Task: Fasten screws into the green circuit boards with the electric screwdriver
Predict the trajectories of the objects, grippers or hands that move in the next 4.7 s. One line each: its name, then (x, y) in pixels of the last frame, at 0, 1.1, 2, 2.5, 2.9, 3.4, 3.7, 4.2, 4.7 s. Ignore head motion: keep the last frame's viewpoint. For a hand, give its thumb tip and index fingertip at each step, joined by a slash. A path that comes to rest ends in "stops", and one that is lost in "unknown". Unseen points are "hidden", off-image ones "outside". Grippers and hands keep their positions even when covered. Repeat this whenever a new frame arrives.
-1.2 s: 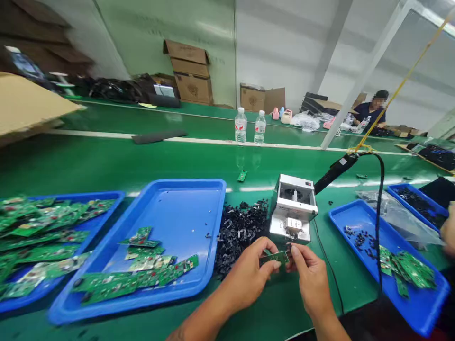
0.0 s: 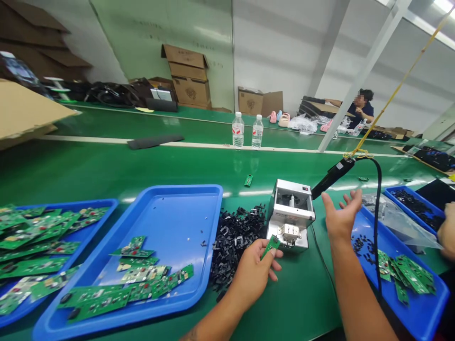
black electric screwdriver: (333, 175) hidden (349, 230) (339, 236) (340, 236) (355, 238) (342, 227) (349, 224) (371, 239)

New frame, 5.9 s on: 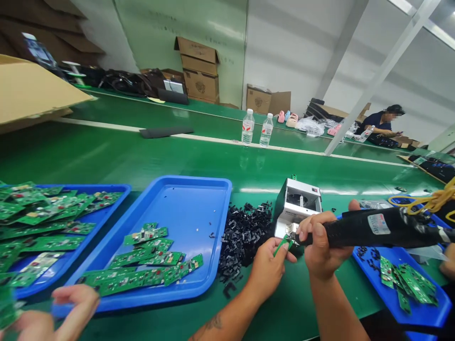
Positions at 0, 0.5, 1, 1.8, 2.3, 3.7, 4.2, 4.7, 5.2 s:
black electric screwdriver: (370, 228) (344, 220) (356, 218) (354, 181) stops
small green circuit board: (283, 245) (280, 245) (283, 215) (286, 175) stops
small green circuit board: hidden hidden hidden hidden (186, 259) (278, 249) (282, 262) (283, 263) (278, 247)
small black plastic clip: hidden hidden hidden (231, 289) hidden (289, 257) (291, 254) (292, 259) hidden
right hand: (317, 222)/(358, 202) (299, 222)/(327, 200) (322, 222)/(338, 204) (239, 296)/(231, 286) (241, 297)/(230, 304) (290, 257)/(288, 249) (295, 256)/(291, 247) (295, 259)/(287, 253) (328, 230)/(339, 220)

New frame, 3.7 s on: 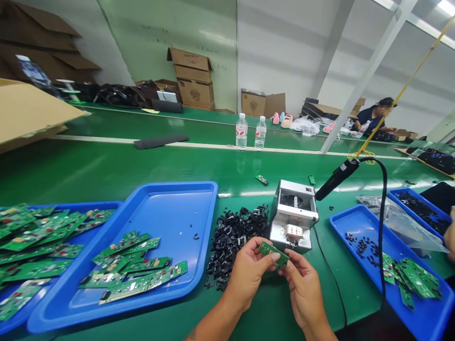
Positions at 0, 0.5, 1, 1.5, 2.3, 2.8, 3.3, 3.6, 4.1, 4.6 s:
black electric screwdriver: (338, 178) (338, 178) (338, 178) (338, 178) (367, 191) (334, 229) (342, 234) (332, 228) (350, 230) (352, 239)
small green circuit board: (274, 253) (279, 266) (280, 267) (275, 251) stops
left hand: (282, 254)/(271, 248) (286, 268)/(286, 255) (286, 272)/(289, 261) (281, 252)/(282, 260) (286, 247)/(281, 252) (286, 244)/(282, 251) (286, 245)/(282, 251) (285, 245)/(282, 251) (288, 249)/(283, 256) (286, 249)/(281, 256)
right hand: (287, 260)/(286, 252) (291, 259)/(288, 250) (292, 262)/(285, 256) (324, 230)/(336, 219) (337, 203)/(357, 187) (299, 228)/(322, 210) (310, 226)/(350, 207) (307, 224)/(344, 204) (315, 230)/(346, 206) (316, 231)/(353, 207)

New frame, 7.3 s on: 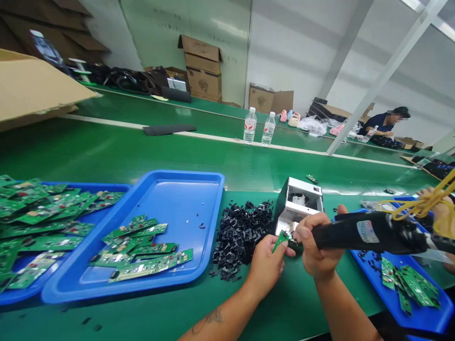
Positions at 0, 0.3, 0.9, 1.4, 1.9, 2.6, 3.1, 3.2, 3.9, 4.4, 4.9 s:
black electric screwdriver: (357, 230) (356, 227) (364, 223) (348, 220) (345, 207) (346, 179) stops
small green circuit board: (281, 242) (280, 240) (279, 242) (276, 241) (283, 254) (295, 174) stops
small green circuit board: hidden hidden hidden hidden hidden (183, 259) (179, 261) (181, 259) (254, 246) (278, 242) (275, 258)
small black plastic clip: hidden hidden hidden hidden hidden hidden (253, 262) (257, 259) (280, 263) (292, 270) (290, 271)
left hand: (290, 238)/(285, 245) (290, 239)/(285, 245) (290, 239)/(285, 245) (288, 240)/(283, 245) (288, 255)/(281, 257) (233, 184)/(236, 179) (172, 269)/(180, 251) (174, 267)/(181, 254) (257, 237)/(261, 240) (285, 242)/(281, 240) (286, 261)/(275, 256)

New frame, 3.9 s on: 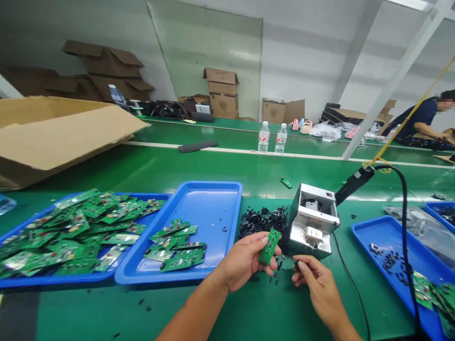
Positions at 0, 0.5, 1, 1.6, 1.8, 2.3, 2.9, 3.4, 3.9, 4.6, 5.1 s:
black electric screwdriver: (353, 185) (353, 185) (353, 185) (353, 185) (353, 185) (353, 185) (353, 185) (419, 218) (371, 239) (374, 229) (367, 235)
small green circuit board: (269, 246) (292, 244) (290, 260) (300, 276) (301, 275) (301, 275) (296, 245) stops
small black plastic clip: (296, 267) (308, 275) (307, 276) (311, 267) (308, 269) (309, 271) hidden hidden hidden hidden hidden
left hand: (272, 238)/(276, 242) (298, 244)/(295, 243) (301, 264)/(291, 259) (304, 281)/(304, 269) (304, 281)/(307, 268) (305, 280)/(305, 285) (305, 246)/(301, 252) (304, 244)/(302, 250) (302, 245)/(304, 254) stops
right hand: (300, 263)/(292, 260) (311, 274)/(304, 272) (313, 279)/(307, 281) (313, 272)/(312, 264) (311, 273)/(307, 266) (312, 275)/(307, 269) (343, 190)/(374, 186) (370, 218)/(406, 199) (322, 232)/(348, 213) (326, 227)/(361, 207) (320, 231)/(351, 210)

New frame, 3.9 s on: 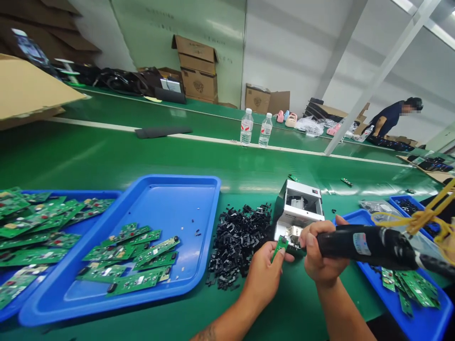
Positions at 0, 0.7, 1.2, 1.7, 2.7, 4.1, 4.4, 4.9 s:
black electric screwdriver: (363, 244) (373, 238) (367, 246) (363, 242) (356, 234) (367, 188) stops
small green circuit board: (280, 248) (280, 248) (280, 248) (279, 249) (279, 248) (258, 188) (261, 184) (261, 184)
left hand: (287, 246)/(288, 255) (288, 245)/(289, 255) (288, 245)/(289, 255) (287, 245)/(289, 254) (288, 246)/(287, 255) (259, 186)/(256, 172) (217, 194)/(222, 187) (171, 256)/(171, 243)
right hand: (309, 235)/(337, 215) (316, 231)/(353, 210) (310, 236)/(343, 214) unknown

